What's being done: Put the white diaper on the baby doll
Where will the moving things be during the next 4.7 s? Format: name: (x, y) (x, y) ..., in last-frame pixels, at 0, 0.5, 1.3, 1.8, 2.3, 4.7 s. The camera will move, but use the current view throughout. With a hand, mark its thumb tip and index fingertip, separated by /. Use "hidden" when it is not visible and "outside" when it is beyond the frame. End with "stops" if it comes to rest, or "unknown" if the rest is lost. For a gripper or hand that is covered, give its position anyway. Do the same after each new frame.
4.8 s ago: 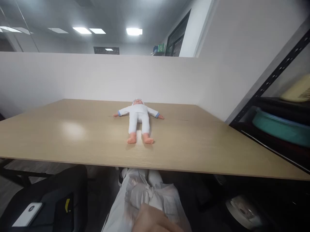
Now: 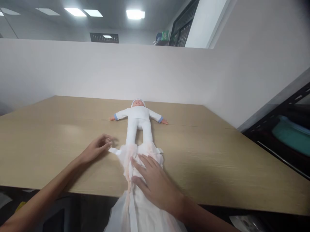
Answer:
white diaper: (143, 192) (144, 200) (145, 190) (141, 166) (135, 144) (137, 140)
baby doll in white outfit: (139, 120) (139, 120) (139, 119) (143, 114) (146, 114) (137, 119)
left hand: (113, 142)/(113, 140) (130, 148)/(150, 145) (149, 138)/(158, 138) (146, 122)/(150, 115) (144, 121)/(151, 114) unknown
right hand: (134, 176)/(130, 159) (130, 198)/(126, 174) (133, 188)/(134, 163) (131, 155)/(133, 139) (128, 133)/(131, 128) (155, 136)/(151, 128)

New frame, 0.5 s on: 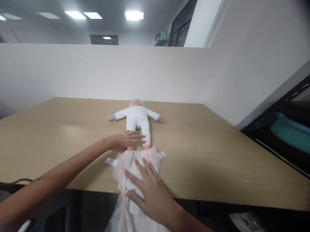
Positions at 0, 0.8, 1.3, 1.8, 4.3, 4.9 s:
white diaper: (140, 195) (141, 186) (138, 164) (133, 143) (135, 139) (135, 139)
baby doll in white outfit: (137, 120) (138, 118) (141, 114) (143, 114) (136, 117) (136, 118)
left hand: (128, 147)/(147, 143) (146, 136)/(154, 136) (142, 121)/(147, 114) (140, 120)/(147, 113) unknown
right hand: (127, 194)/(124, 171) (130, 184)/(132, 160) (129, 153)/(131, 138) (127, 132)/(129, 128) (153, 135)/(149, 127) (154, 138)/(149, 139)

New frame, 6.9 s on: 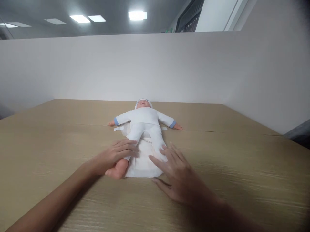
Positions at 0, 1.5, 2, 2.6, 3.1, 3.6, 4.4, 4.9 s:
white diaper: (143, 156) (151, 164) (152, 163) (153, 149) (146, 134) (146, 139) (146, 140) (144, 142)
baby doll in white outfit: (144, 124) (149, 136) stops
left hand: (126, 166)/(138, 158) (116, 213)/(144, 172) (125, 209)/(147, 173) (143, 146)/(142, 144) (141, 116)/(139, 121) (139, 120)/(139, 127) (137, 120)/(134, 130) (137, 120)/(132, 131)
right hand: (155, 175)/(151, 158) (180, 166)/(172, 160) (179, 168)/(171, 162) (173, 145)/(169, 144) (155, 120)/(152, 122) (160, 125)/(158, 128) (162, 128)/(160, 129) (162, 127)/(162, 132)

